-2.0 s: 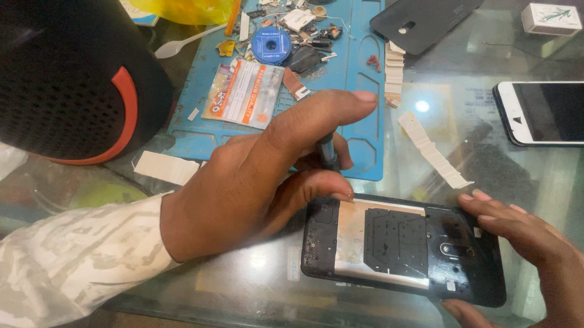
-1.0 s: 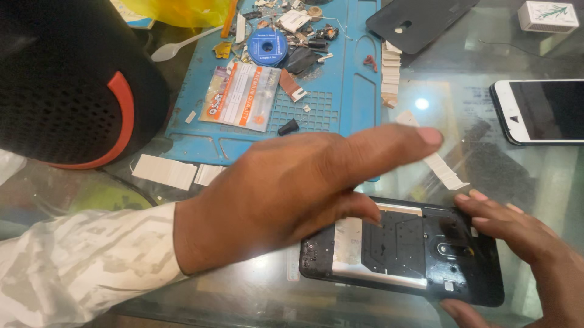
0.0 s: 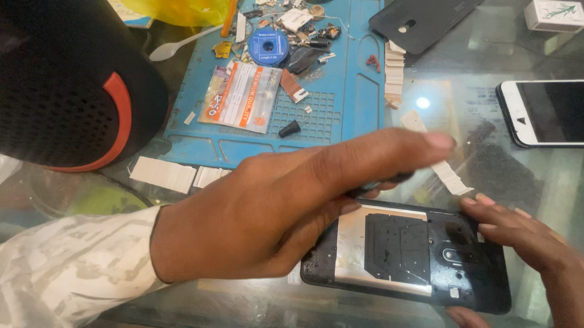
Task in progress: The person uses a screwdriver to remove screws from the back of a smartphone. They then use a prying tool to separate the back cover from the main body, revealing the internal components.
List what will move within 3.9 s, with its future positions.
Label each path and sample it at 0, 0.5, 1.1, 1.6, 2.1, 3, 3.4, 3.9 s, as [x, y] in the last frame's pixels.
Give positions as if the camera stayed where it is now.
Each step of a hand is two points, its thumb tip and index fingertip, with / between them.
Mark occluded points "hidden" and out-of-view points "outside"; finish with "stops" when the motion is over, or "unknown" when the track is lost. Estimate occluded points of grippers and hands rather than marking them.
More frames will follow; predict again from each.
black and blue precision screwdriver: [372, 187] [353, 173] [346, 175] [336, 163] [341, 207] [337, 222] [339, 222] [340, 228]
black smartphone with exposed internals: [406, 254] [407, 255] [407, 251] [415, 250] [419, 240] stops
left hand: [345, 209]/[395, 149] [351, 205]/[377, 134] [348, 207]/[372, 134] [332, 218]/[339, 89] [338, 239]/[356, 168] [338, 252]/[358, 189] [336, 251]/[360, 190] [333, 251]/[364, 202]
right hand: [447, 297]/[482, 228] [451, 295]/[478, 226] [461, 297]/[493, 228] [462, 299]/[494, 227] [460, 287]/[507, 214] stops

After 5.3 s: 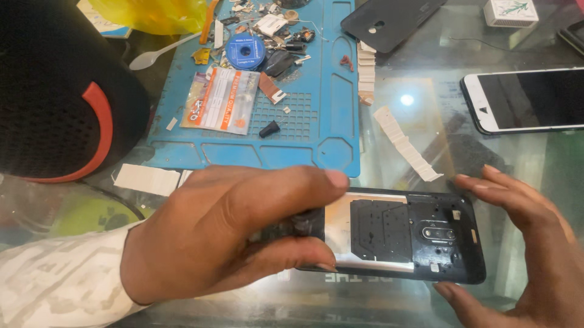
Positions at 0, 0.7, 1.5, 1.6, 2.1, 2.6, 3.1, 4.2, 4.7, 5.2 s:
black and blue precision screwdriver: [306, 224] [409, 182] [398, 176] [401, 176] [414, 190] [414, 179] [463, 191] [471, 216] [457, 204] [462, 222]
black smartphone with exposed internals: [388, 234] [361, 231] [361, 233] [361, 233] [363, 233] [356, 231] [351, 226] [346, 225] [343, 226] [342, 225]
left hand: [318, 266]/[315, 179] [409, 214]/[421, 127] [400, 213]/[409, 127] [402, 213]/[416, 129] [394, 224]/[431, 144] [393, 216]/[427, 138] [440, 239]/[470, 151] [427, 241]/[508, 190] [441, 262]/[484, 166] [451, 259]/[500, 175]
right hand: [433, 277]/[478, 191] [418, 296]/[445, 190] [423, 299]/[442, 196] [421, 297]/[442, 197] [420, 295]/[441, 197] [435, 292]/[442, 191] [437, 283]/[455, 184] [429, 282]/[448, 209] [435, 285]/[460, 193] [425, 280]/[440, 229]

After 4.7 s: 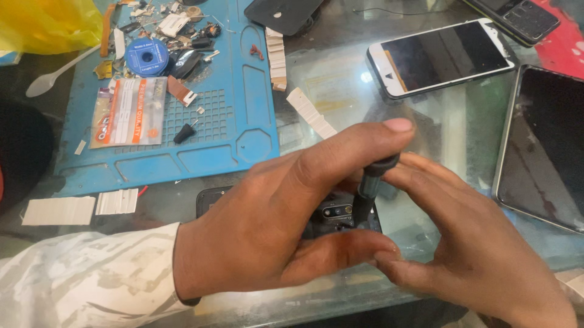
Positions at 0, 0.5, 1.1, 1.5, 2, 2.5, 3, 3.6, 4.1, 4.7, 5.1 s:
black and blue precision screwdriver: [369, 188] [374, 205] [376, 184] [383, 204] [356, 221] [424, 216] [371, 198] hidden hidden hidden hidden
black smartphone with exposed internals: [289, 222] [288, 223] [286, 226] [284, 224] [286, 220] [286, 222] [285, 225] [285, 225] [283, 227] [281, 233] [282, 234]
left hand: [368, 245]/[380, 147] [376, 240]/[390, 155] [371, 227]/[385, 141] [364, 232]/[412, 161] [379, 251]/[434, 232] [359, 248]/[426, 192] [396, 242]/[428, 154] [381, 241]/[417, 172] [372, 249]/[443, 224] [371, 247]/[393, 167] [378, 247]/[416, 170]
right hand: [383, 260]/[390, 169] [373, 258]/[378, 207] [370, 266]/[380, 220] [367, 263]/[385, 215] [388, 254]/[388, 207] [378, 260]/[383, 202] [375, 266]/[384, 214] [378, 265]/[383, 209] [382, 258]/[382, 200] [368, 272]/[388, 236] [384, 270]/[387, 235]

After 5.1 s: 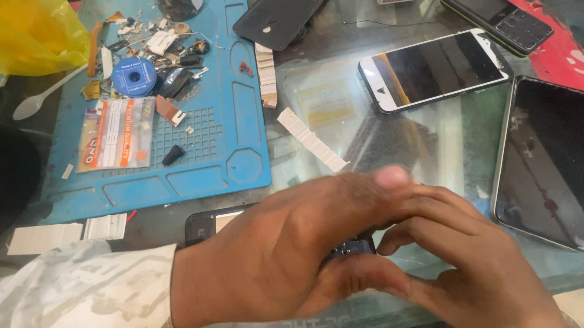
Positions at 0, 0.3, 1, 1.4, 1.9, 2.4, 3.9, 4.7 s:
black and blue precision screwdriver: hidden hidden hidden hidden [350, 127] [361, 142] hidden [379, 152]
black smartphone with exposed internals: [281, 245] [281, 244] [278, 243] [278, 245] [286, 245] [287, 248] [286, 245] [292, 251]
left hand: [379, 264]/[418, 189] [388, 263]/[433, 189] [365, 297]/[406, 243] [371, 247]/[416, 181] [372, 170]/[330, 71] [368, 186]/[348, 98] [376, 225]/[445, 191] [390, 183]/[379, 105]
right hand: [386, 281]/[388, 245] [376, 279]/[382, 219] [386, 276]/[385, 217] [378, 282]/[381, 216] [377, 288]/[379, 241] [379, 288]/[394, 266] [376, 280]/[382, 233] [378, 290]/[380, 245]

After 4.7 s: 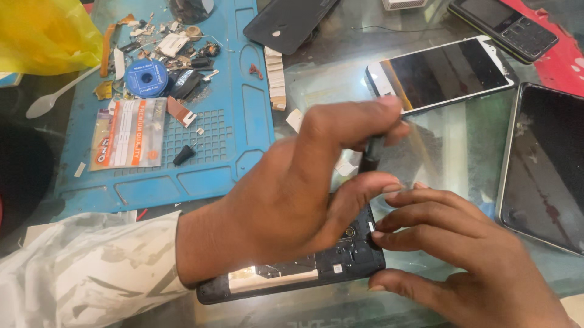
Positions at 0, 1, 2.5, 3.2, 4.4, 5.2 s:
black and blue precision screwdriver: [373, 149] [387, 176] hidden hidden [390, 143] [383, 131]
left hand: [385, 180]/[372, 105] [389, 212]/[408, 152] [399, 206]/[448, 143] [407, 194]/[447, 126] [394, 180]/[419, 90] [380, 186]/[387, 77]
right hand: [376, 288]/[378, 244] [377, 282]/[381, 237] [378, 286]/[381, 244] [379, 288]/[381, 245] [383, 287]/[399, 265] [386, 287]/[422, 274]

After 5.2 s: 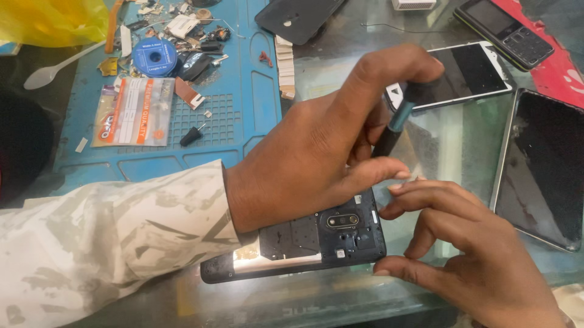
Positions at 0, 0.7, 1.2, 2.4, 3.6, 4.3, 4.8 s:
black and blue precision screwdriver: [399, 118] [326, 145] [329, 143] [367, 156] [396, 163] [403, 152] [407, 186]
black smartphone with exposed internals: [295, 233] [292, 229] [295, 230] [295, 226] [290, 235] [289, 231] [283, 232]
left hand: [389, 172]/[410, 66] [331, 191]/[316, 89] [329, 188]/[326, 90] [368, 189]/[356, 107] [387, 192]/[409, 128] [391, 200]/[417, 125] [397, 202]/[414, 169]
right hand: [383, 272]/[417, 261] [385, 272]/[409, 258] [387, 273]/[413, 265] [378, 266]/[387, 222] [378, 269]/[381, 219] [375, 271]/[382, 226] [373, 265]/[384, 208]

